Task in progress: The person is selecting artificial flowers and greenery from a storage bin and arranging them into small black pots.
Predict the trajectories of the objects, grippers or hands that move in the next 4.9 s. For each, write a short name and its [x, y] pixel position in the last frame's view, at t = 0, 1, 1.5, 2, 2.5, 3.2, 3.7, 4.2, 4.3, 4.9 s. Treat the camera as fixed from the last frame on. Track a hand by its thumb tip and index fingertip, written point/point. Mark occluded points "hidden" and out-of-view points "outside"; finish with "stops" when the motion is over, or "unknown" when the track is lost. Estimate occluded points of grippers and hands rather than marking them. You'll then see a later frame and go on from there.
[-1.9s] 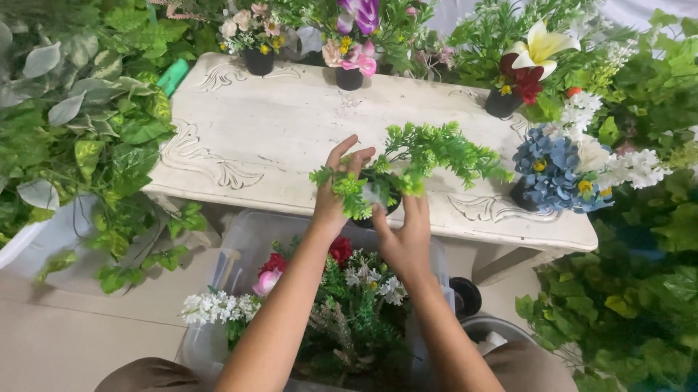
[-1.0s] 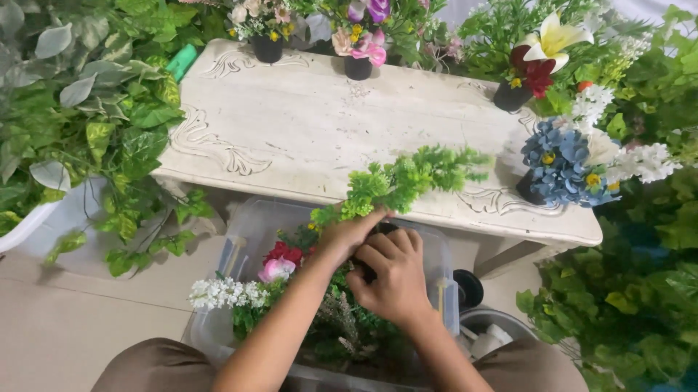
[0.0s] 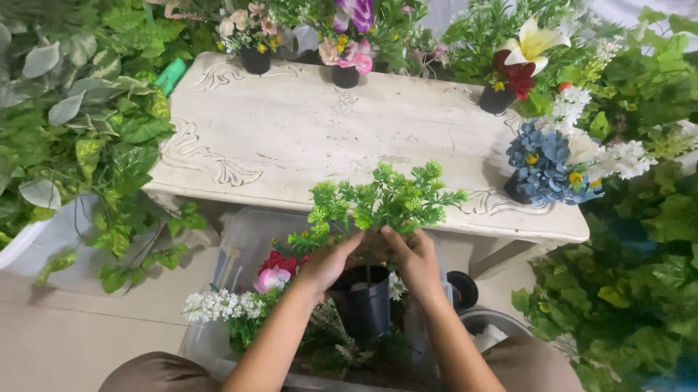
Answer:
small black pot with green leafy sprig: [362, 287] [356, 267] [350, 280] [359, 290] [377, 287] [370, 313] [359, 315] [378, 278] [375, 286] [361, 305]
left hand: [375, 226]/[368, 243] [356, 220]/[351, 226] [360, 212]/[358, 223] [369, 216]/[364, 238] [348, 236]/[318, 278] [391, 260]/[396, 257] [389, 262]/[395, 255] [370, 231]/[356, 244] [361, 233]/[351, 263] [349, 229]/[339, 232]
right hand: [388, 226]/[386, 232] [338, 270]/[354, 233] [362, 266]/[353, 248] [353, 250]/[348, 260] [363, 254]/[370, 260] [374, 249]/[377, 259] [376, 244]/[377, 261] [379, 242]/[379, 263] [371, 254]/[376, 273] [354, 267]/[356, 289]

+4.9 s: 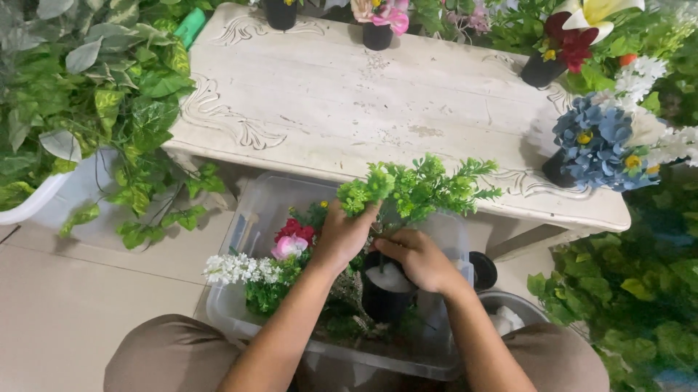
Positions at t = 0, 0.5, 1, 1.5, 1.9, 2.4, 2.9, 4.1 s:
small black pot with green leafy sprig: [387, 280] [388, 284] [386, 292] [375, 280] [388, 275] [396, 256] [412, 238] [409, 236]
left hand: [379, 201]/[366, 203] [396, 208]/[362, 193] [394, 217]/[395, 207] [359, 189]/[358, 184] [383, 192]/[372, 169] [390, 197]/[351, 181] [434, 264]/[379, 195] [434, 258]/[372, 195]
right hand: [381, 241]/[381, 264] [378, 247]/[382, 265] [366, 256]/[372, 270] [376, 237]/[372, 253] [381, 233]/[382, 256] [401, 218]/[397, 235] [417, 201]/[412, 205] [412, 205]/[411, 211]

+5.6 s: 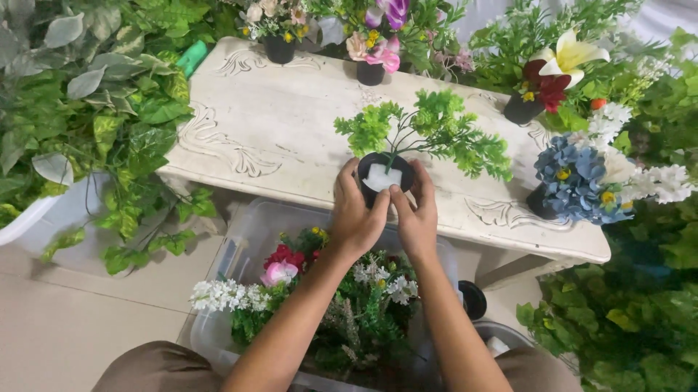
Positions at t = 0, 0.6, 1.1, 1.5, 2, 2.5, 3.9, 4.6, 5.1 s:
pink artificial rose: [279, 273] [279, 273] [279, 273] [279, 273] [279, 273] [279, 273] [313, 239] [350, 262] [339, 260]
left hand: [387, 193]/[358, 162] [382, 180]/[362, 160] [385, 192]/[363, 164] [371, 232]/[350, 194] [333, 289]/[325, 258] [329, 290]/[330, 271] [312, 238]/[316, 224] [327, 243]/[334, 226] [338, 256]/[344, 244]
right hand: [390, 182]/[414, 157] [395, 184]/[422, 165] [390, 196]/[420, 172] [382, 235]/[411, 203] [334, 296]/[331, 281] [337, 299]/[343, 287] [332, 271]/[338, 260] [359, 258]/[360, 245] [364, 249]/[361, 240]

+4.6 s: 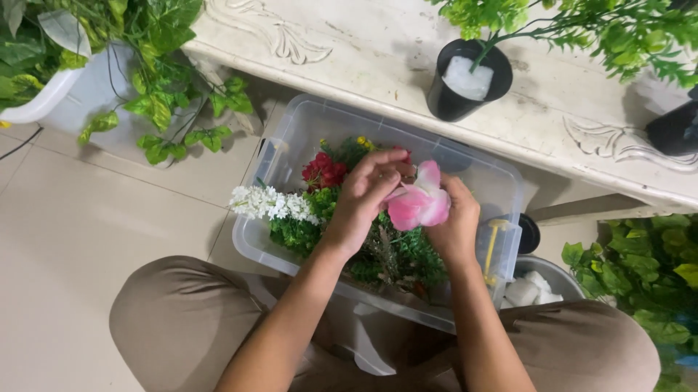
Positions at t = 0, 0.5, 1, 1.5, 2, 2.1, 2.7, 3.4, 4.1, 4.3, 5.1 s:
small black pot with green leafy sprig: [469, 78] [469, 78] [469, 78] [469, 78] [469, 78] [469, 78] [469, 87] [448, 168] [439, 228] [436, 229] [431, 226]
pink artificial rose: [418, 199] [408, 198] [413, 198] [425, 154] [450, 151] [460, 144] [510, 146] [569, 152] [498, 166] [497, 172] [472, 183]
left hand: [397, 175]/[404, 151] [405, 190]/[414, 177] [427, 194]/[428, 177] [405, 174]/[405, 143] [427, 187]/[425, 155] [437, 189]/[417, 155] [493, 122]/[432, 63] [497, 196]/[443, 142] [467, 254]/[420, 203] [469, 252]/[420, 197] [461, 251]/[411, 195]
right hand: [424, 192]/[427, 178] [433, 183]/[430, 172] [434, 185]/[432, 173] [423, 195]/[421, 190] [427, 193]/[425, 189] [437, 190]/[432, 185] [470, 183]/[466, 181] [508, 187]/[503, 188] [490, 198]/[475, 196] [488, 202]/[477, 204] [465, 204]/[465, 213]

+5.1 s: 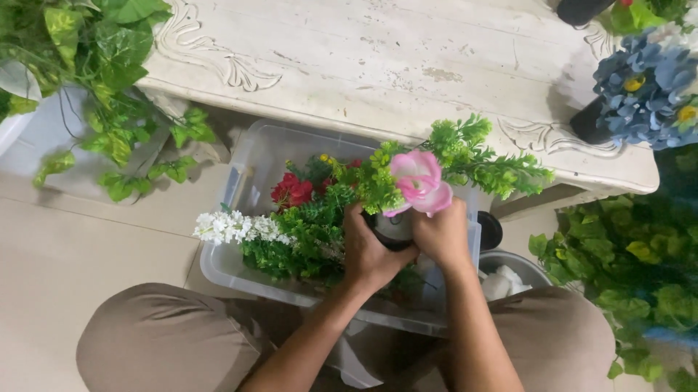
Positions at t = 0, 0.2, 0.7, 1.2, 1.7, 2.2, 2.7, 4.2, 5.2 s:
small black pot with green leafy sprig: [393, 226] [392, 224] [390, 224] [392, 229] [396, 218] [392, 221] [386, 226] [379, 219] [388, 221]
pink artificial rose: [419, 182] [416, 178] [418, 180] [421, 189] [433, 168] [426, 183] [427, 196] [426, 204] [445, 197]
right hand: [417, 202]/[419, 211] [414, 197]/[419, 208] [417, 201]/[419, 207] [413, 203]/[416, 205] [405, 201]/[419, 212] [411, 203]/[413, 208] [413, 214]/[413, 214] [419, 206]/[414, 199] [409, 204]/[405, 197]

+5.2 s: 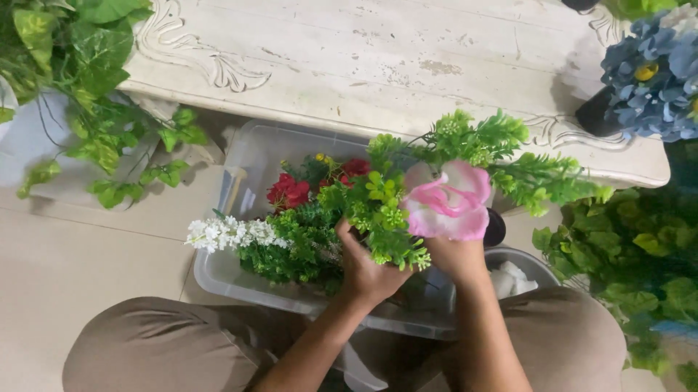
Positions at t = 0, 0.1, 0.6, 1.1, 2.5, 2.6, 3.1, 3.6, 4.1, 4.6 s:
small black pot with green leafy sprig: [387, 229] [387, 229] [381, 230] [379, 229] [378, 221] [378, 220] [373, 218] [388, 239] [386, 243] [380, 235]
pink artificial rose: [447, 201] [449, 205] [435, 232] [419, 230] [423, 226] [422, 225] [412, 238] [442, 183] [429, 171] [416, 214]
right hand: [409, 210]/[404, 202] [408, 209]/[403, 201] [401, 214]/[397, 203] [404, 214]/[400, 204] [409, 228]/[404, 217] [409, 228]/[405, 216] [412, 236]/[424, 227] [420, 214]/[434, 227] [404, 220]/[422, 236] [401, 239]/[400, 206]

